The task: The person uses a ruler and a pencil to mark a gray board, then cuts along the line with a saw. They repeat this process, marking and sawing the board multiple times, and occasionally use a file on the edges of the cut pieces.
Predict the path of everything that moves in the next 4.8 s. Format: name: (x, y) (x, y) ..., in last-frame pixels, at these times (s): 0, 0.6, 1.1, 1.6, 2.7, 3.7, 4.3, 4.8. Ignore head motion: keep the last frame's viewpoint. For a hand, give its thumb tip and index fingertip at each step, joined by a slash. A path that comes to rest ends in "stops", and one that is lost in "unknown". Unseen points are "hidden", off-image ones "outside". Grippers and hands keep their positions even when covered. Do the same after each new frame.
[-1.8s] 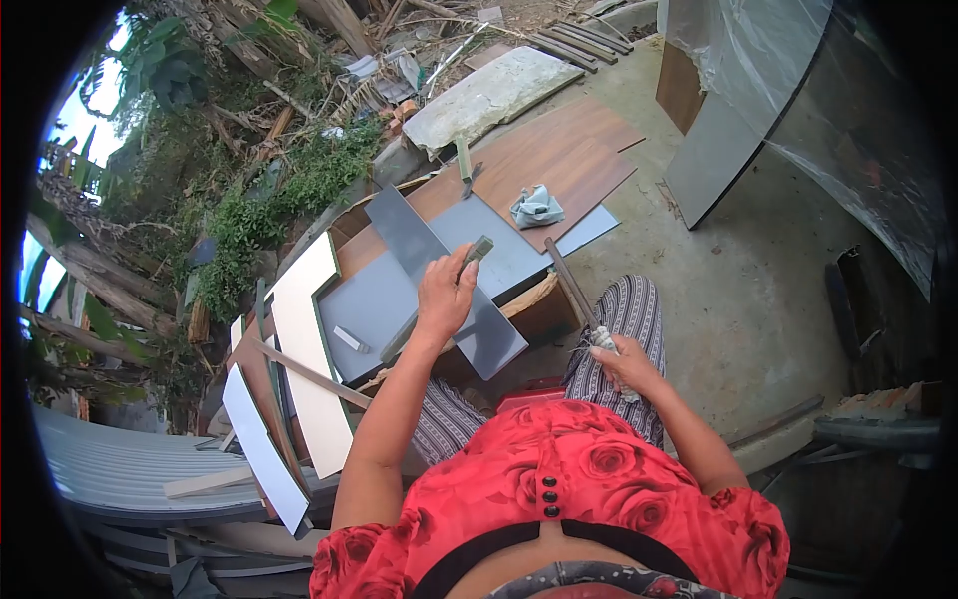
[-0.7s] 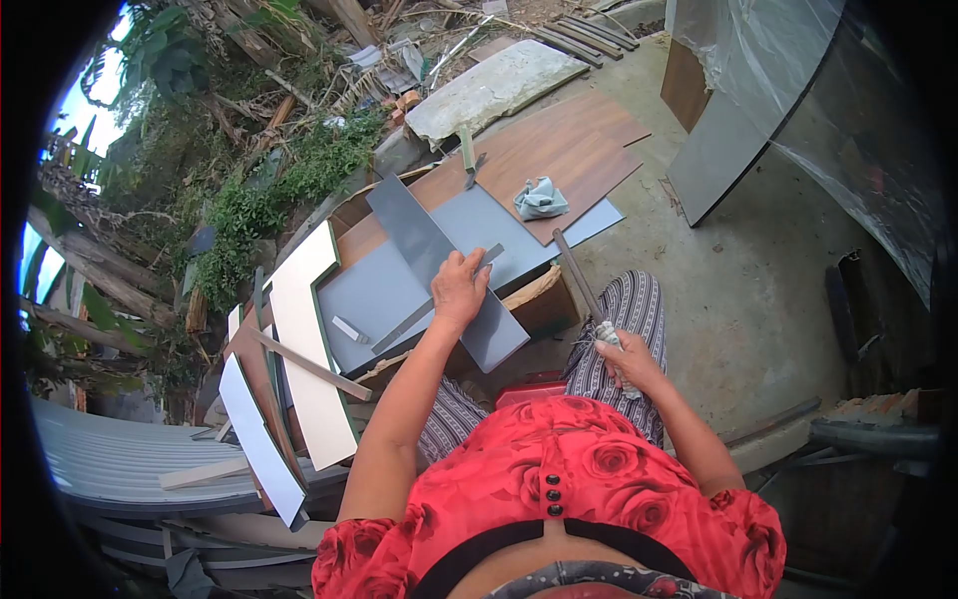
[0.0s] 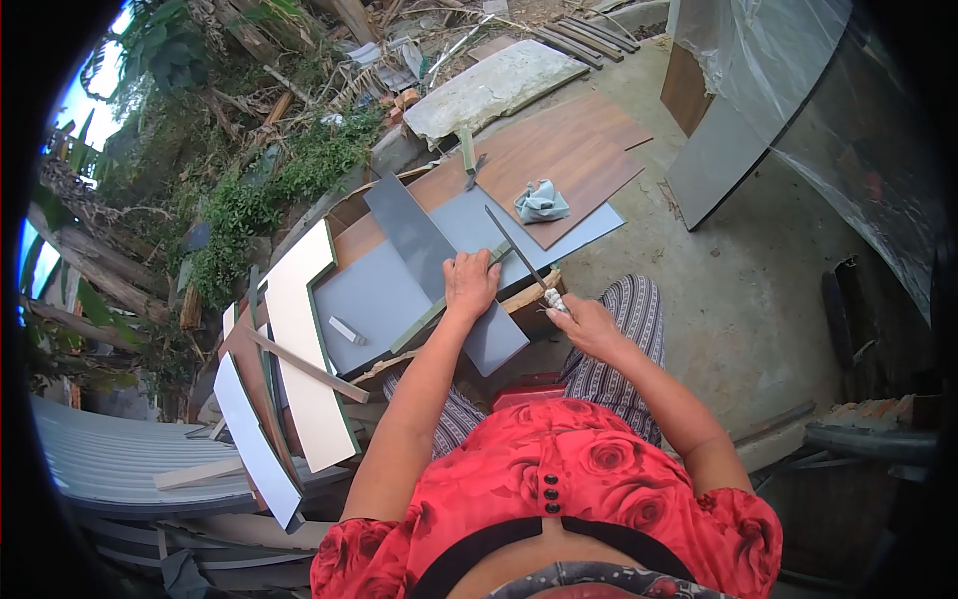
narrow gray strip with green edges: (451, 297) (449, 295) (451, 296) (450, 297) (450, 299) (417, 329) (417, 336) (434, 333)
hand saw with cloth-wrapped handle: (537, 279) (534, 290) (512, 262) (520, 272) (558, 318) (598, 317) stops
left hand: (496, 267)/(488, 261) (500, 269)/(491, 264) (504, 269)/(494, 265) (504, 270)/(493, 266) (505, 270)/(494, 267) (422, 267)/(429, 264) (401, 273)/(430, 276) (422, 260)/(443, 271)
right hand: (551, 310)/(568, 316) (552, 323)/(568, 322) (524, 291)/(539, 290) (534, 301)/(549, 302) (575, 357)/(593, 357) (602, 357)/(608, 363) stops

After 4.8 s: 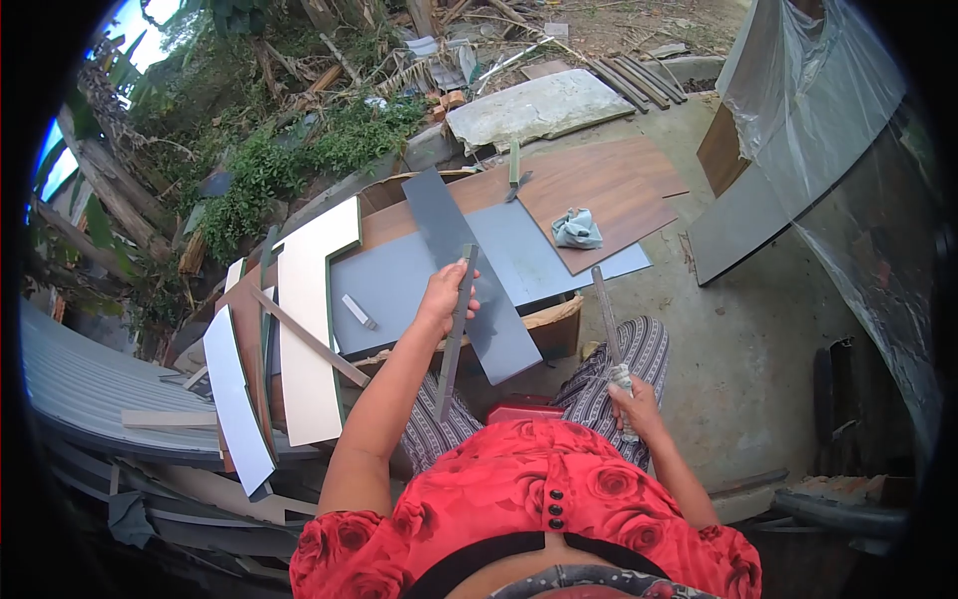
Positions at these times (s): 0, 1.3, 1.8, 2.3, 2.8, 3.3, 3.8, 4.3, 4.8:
narrow gray strip with green edges: (455, 332) (455, 305) stops
hand saw with cloth-wrapped handle: (615, 350) (592, 339) (550, 295) (532, 298) (544, 323) (516, 279) (527, 297) (554, 335) (533, 304)
left hand: (460, 258)/(476, 274) (513, 283)/(506, 281) stops
right hand: (611, 386)/(614, 392) (601, 378)/(604, 388) (562, 334)/(574, 333) (544, 331)/(559, 333) (557, 363)/(574, 362) (529, 308)/(546, 309) (541, 329)/(557, 331) (567, 376)/(582, 378) (544, 340)/(561, 344)

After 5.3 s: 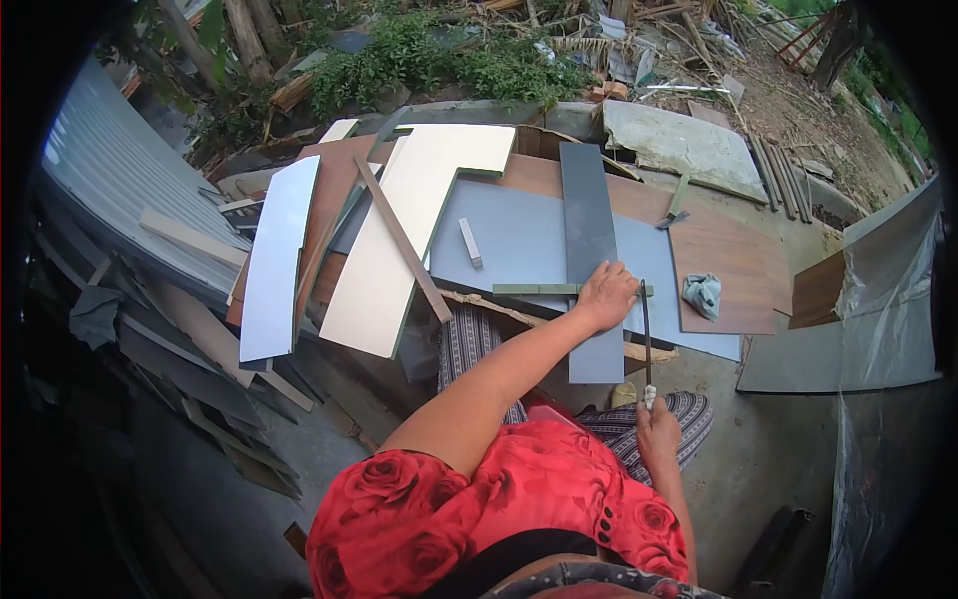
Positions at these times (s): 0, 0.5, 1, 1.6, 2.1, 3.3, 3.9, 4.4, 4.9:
narrow gray strip with green edges: (573, 289) (575, 289) (577, 290) (579, 290) (581, 290) (579, 290) (581, 290) (601, 282) (608, 331)
hand saw with cloth-wrapped handle: (648, 365) (647, 306) (651, 350) (649, 363) (647, 354) (647, 322) (647, 338) (688, 403) (693, 411)
left hand: (633, 299)/(631, 291) (634, 300)/(634, 291) (635, 300)/(634, 292) (636, 301)/(636, 290) (637, 301)/(637, 289) (637, 301)/(635, 291) (638, 302)/(637, 291) (647, 284)/(639, 272) (661, 290)/(664, 290)
right hand: (640, 405)/(651, 413) (644, 338)/(653, 346) (644, 388)/(653, 395) (640, 399)/(649, 405) (640, 391)/(648, 395) (641, 357)/(648, 363) (640, 370)/(647, 376) (671, 433)/(665, 443) (675, 437)/(669, 446)

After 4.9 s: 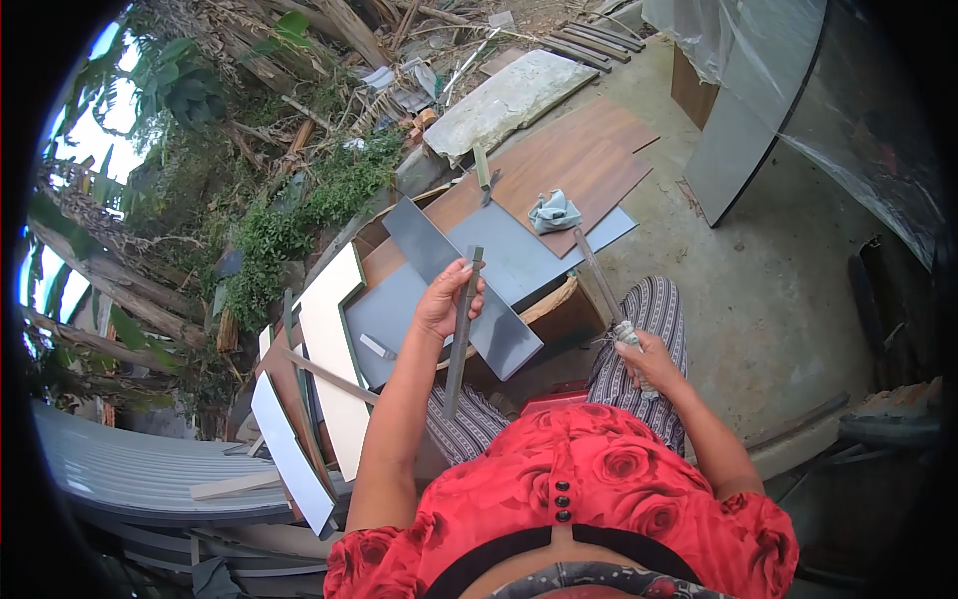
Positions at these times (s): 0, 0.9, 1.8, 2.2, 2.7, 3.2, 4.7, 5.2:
hand saw with cloth-wrapped handle: (615, 310) (604, 320) (516, 290) (536, 307) (509, 281) (500, 271) (507, 281) (507, 276)
left hand: (468, 269)/(478, 263) (500, 288)/(495, 273) stops
right hand: (619, 344)/(626, 354) (614, 351)/(624, 360) (532, 319)/(549, 317) (555, 339)/(572, 333) (526, 307)/(545, 304) (516, 295)/(533, 292) (524, 306)/(541, 305) (524, 301)/(539, 299)

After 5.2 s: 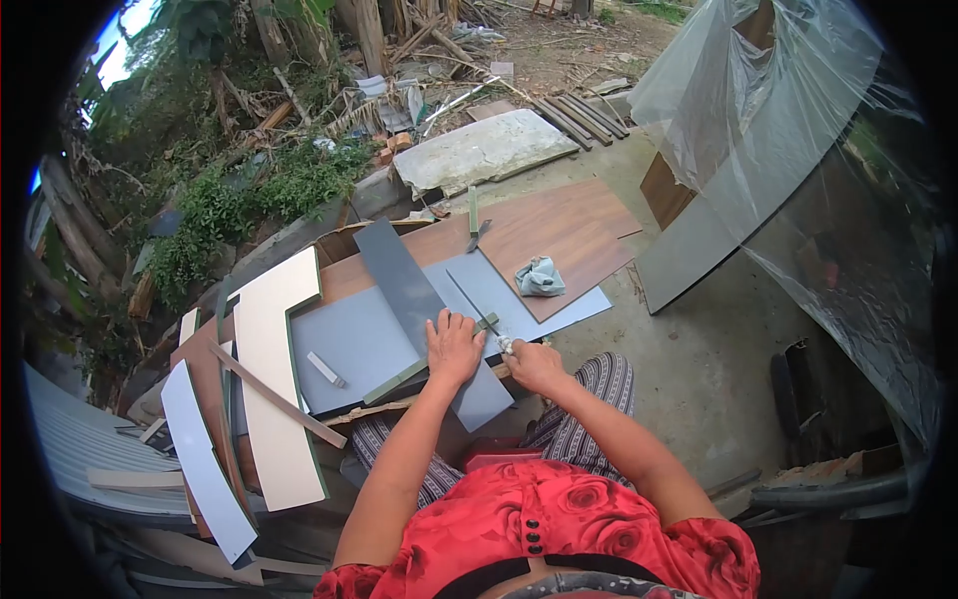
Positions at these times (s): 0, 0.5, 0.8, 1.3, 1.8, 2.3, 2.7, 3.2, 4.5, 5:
narrow gray strip with green edges: (430, 361) (430, 360) (430, 360) (430, 361) (427, 358) (425, 355) (425, 355) (425, 355) (513, 349) (548, 347)
hand saw with cloth-wrapped handle: (493, 329) (529, 378) (486, 321) (514, 358) (523, 370) (510, 351) (485, 324) (519, 363) (568, 347) (586, 362)
left hand: (482, 336)/(470, 324) (481, 335)/(469, 324) (482, 336)/(470, 325) (482, 336)/(469, 326) (479, 334)/(467, 323) (476, 330)/(464, 321) (477, 331)/(466, 322) (477, 329)/(465, 322) (515, 270)/(514, 284) (534, 302)/(528, 314)
right hand: (506, 357)/(518, 357) (542, 409)/(555, 407) (501, 350)/(512, 351) (528, 383)/(541, 382) (536, 398)/(548, 396) (525, 380)/(534, 382) (500, 350)/(510, 351) (534, 390)/(544, 388) (555, 383)/(553, 375) (571, 395)/(572, 385)

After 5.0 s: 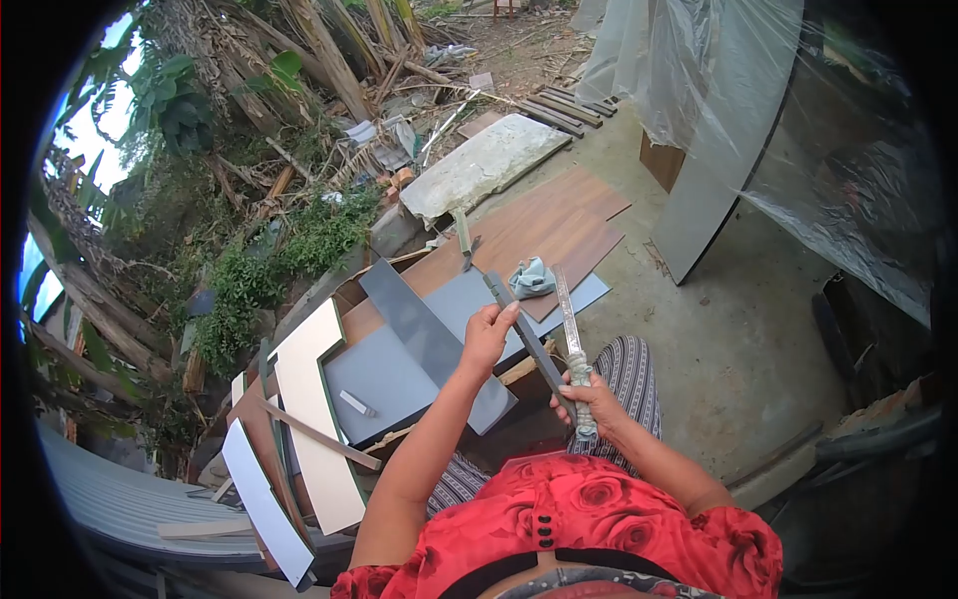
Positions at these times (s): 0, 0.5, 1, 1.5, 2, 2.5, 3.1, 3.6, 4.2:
narrow gray strip with green edges: (534, 346) (597, 344) (598, 347) (578, 333) (490, 365) (452, 385) (423, 379) (434, 380) (435, 385)
hand saw with cloth-wrapped handle: (575, 353) (615, 350) (613, 351) (608, 342) (528, 361) (522, 364) (572, 369) (527, 368) (500, 361)
left hand: (512, 307)/(513, 319) (386, 580)/(502, 562) outside (336, 488)/(463, 426) (448, 326)/(456, 303) (396, 335)/(420, 316) (469, 344)/(464, 340) (475, 354)/(470, 346) (476, 356)/(469, 347)
right hand: (564, 389)/(567, 378) (617, 385)/(611, 380) (620, 386)/(610, 381) (602, 382)/(601, 373) (533, 404)/(527, 397) (520, 413)/(522, 402) (573, 403)/(578, 404) (546, 398)/(550, 384) (517, 388)/(530, 380)

